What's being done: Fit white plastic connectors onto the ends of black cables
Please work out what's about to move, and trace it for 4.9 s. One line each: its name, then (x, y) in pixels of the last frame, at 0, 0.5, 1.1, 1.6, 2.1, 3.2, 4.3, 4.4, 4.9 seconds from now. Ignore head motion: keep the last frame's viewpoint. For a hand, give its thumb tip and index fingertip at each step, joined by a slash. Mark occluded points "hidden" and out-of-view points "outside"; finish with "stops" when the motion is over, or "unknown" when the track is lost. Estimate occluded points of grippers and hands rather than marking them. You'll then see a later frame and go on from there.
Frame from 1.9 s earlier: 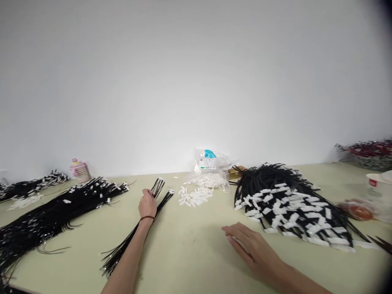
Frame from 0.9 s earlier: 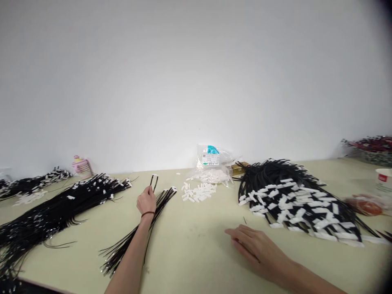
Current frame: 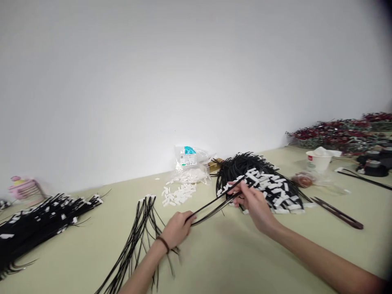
black multi-wire cable with white end: (209, 210) (244, 216) (204, 251) (226, 253) (230, 223) (206, 258) (216, 255) stops
small bundle of black cables: (134, 241) (121, 247) stops
white plastic connector: hidden hidden hidden hidden hidden (200, 216) (193, 206) stops
left hand: (194, 215)/(195, 225) (152, 215)/(151, 217) (189, 207)/(190, 214) (201, 219)/(203, 219) (179, 200)/(181, 193) (199, 215)/(199, 224) (194, 208)/(195, 215) (195, 209)/(196, 215) (198, 209)/(198, 215)
right hand: (239, 183)/(230, 189) (238, 180)/(232, 185) (187, 224)/(194, 227) (192, 197)/(192, 196) (193, 195)/(191, 196) (205, 216)/(199, 216) (242, 169)/(238, 166) (227, 188)/(222, 187) (211, 211)/(215, 218)

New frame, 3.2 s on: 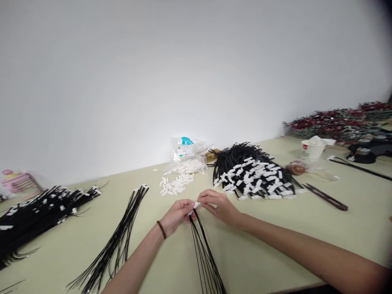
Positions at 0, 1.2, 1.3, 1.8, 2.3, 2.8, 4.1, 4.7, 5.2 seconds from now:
black multi-wire cable with white end: (203, 241) (213, 238) (213, 239) (214, 239) (214, 240) (214, 240) (217, 245) (212, 235) (213, 235)
white plastic connector: (197, 204) (191, 195) (191, 195) (194, 196) (195, 196) (195, 197) (201, 200) (191, 195) (192, 194)
left hand: (197, 203)/(196, 211) (192, 197)/(193, 203) (193, 197)/(193, 203) (195, 198)/(195, 203) (196, 197)/(196, 205) (195, 197)/(196, 205) (199, 201)/(201, 208) (192, 196)/(193, 204) (193, 196)/(194, 203)
right hand: (202, 204)/(196, 204) (239, 158)/(236, 155) (224, 176)/(219, 176) (208, 199)/(212, 205) (208, 199)/(212, 204) (209, 198)/(214, 205) (205, 209)/(200, 210) (241, 158)/(238, 160) (210, 197)/(212, 203)

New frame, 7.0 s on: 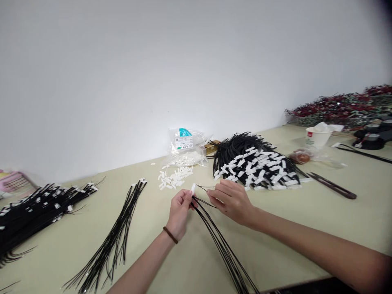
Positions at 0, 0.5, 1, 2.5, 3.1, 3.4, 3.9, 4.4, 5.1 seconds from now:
white plastic connector: (194, 189) (193, 188) (194, 189) (201, 194) (196, 190) (199, 191) (199, 191) (200, 190) (191, 190)
left hand: (193, 190)/(195, 198) (193, 190)/(195, 198) (194, 190)/(195, 198) (202, 196)/(201, 204) (196, 192)/(198, 200) (197, 193)/(200, 200) (199, 194)/(199, 201) (198, 194)/(199, 202) (194, 190)/(195, 198)
right hand: (210, 193)/(212, 199) (210, 193)/(214, 201) (210, 193)/(212, 200) (211, 195)/(203, 192) (206, 206)/(200, 205) (204, 203)/(203, 205) (205, 203)/(199, 203) (204, 205)/(200, 205) (246, 144)/(243, 144)

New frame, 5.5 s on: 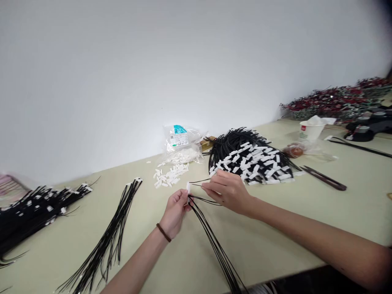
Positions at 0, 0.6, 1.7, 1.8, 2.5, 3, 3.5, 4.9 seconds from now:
white plastic connector: (188, 188) (190, 188) (191, 189) (191, 189) (193, 191) (196, 192) (192, 189) (188, 187)
left hand: (190, 189)/(191, 197) (191, 190)/(193, 199) (191, 190)/(193, 199) (191, 190)/(193, 199) (195, 193)/(194, 203) (198, 195)/(195, 204) (193, 191)/(193, 200) (190, 189)/(191, 195)
right hand: (205, 186)/(206, 191) (205, 188)/(208, 193) (205, 188)/(209, 194) (205, 188)/(209, 194) (206, 192)/(206, 195) (206, 196)/(195, 191) (201, 207)/(193, 208) (207, 186)/(210, 193)

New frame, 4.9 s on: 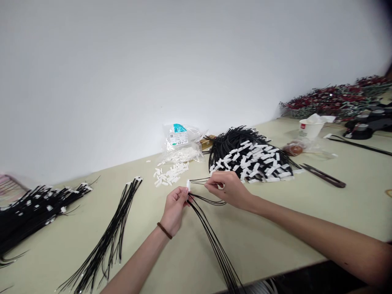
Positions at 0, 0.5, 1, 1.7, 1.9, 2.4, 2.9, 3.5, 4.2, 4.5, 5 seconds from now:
white plastic connector: (188, 185) (188, 185) (188, 185) (188, 185) (188, 185) (190, 186) (197, 192) (187, 185) stops
left hand: (190, 188)/(191, 193) (189, 187)/(191, 194) (189, 187)/(191, 193) (190, 187)/(191, 193) (189, 187)/(191, 193) (193, 189)/(193, 196) (200, 195)/(197, 203) (188, 188)/(190, 193) stops
right hand: (208, 185)/(211, 191) (209, 184)/(212, 190) (209, 184)/(212, 190) (208, 187)/(213, 193) (208, 188)/(212, 194) (207, 184)/(209, 187) (207, 192)/(200, 192) (202, 203)/(198, 203) (201, 202)/(196, 202) (205, 186)/(200, 191) (227, 153)/(222, 150)

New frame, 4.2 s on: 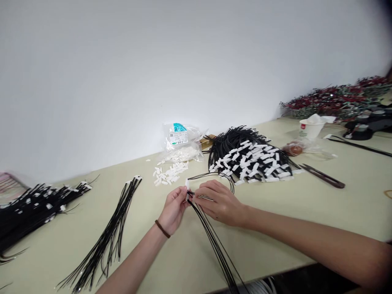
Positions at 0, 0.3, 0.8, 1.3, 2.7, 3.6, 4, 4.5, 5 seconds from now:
white plastic connector: (187, 185) (187, 184) (184, 184) (190, 187) (194, 191) (184, 184) (183, 184) (189, 186) (190, 187)
left hand: (188, 188)/(190, 193) (188, 187)/(190, 192) (186, 187)/(188, 192) (191, 190)/(193, 197) (196, 193)/(195, 202) (186, 187)/(188, 192) (186, 186)/(187, 191) (190, 189)/(192, 195) (192, 190)/(193, 195)
right hand: (199, 202)/(195, 202) (203, 185)/(199, 190) (226, 153)/(221, 150) (206, 186)/(207, 190) (206, 193)/(195, 187) (224, 149)/(221, 153) (211, 171)/(212, 175) (207, 184)/(212, 192) (206, 186)/(212, 194)

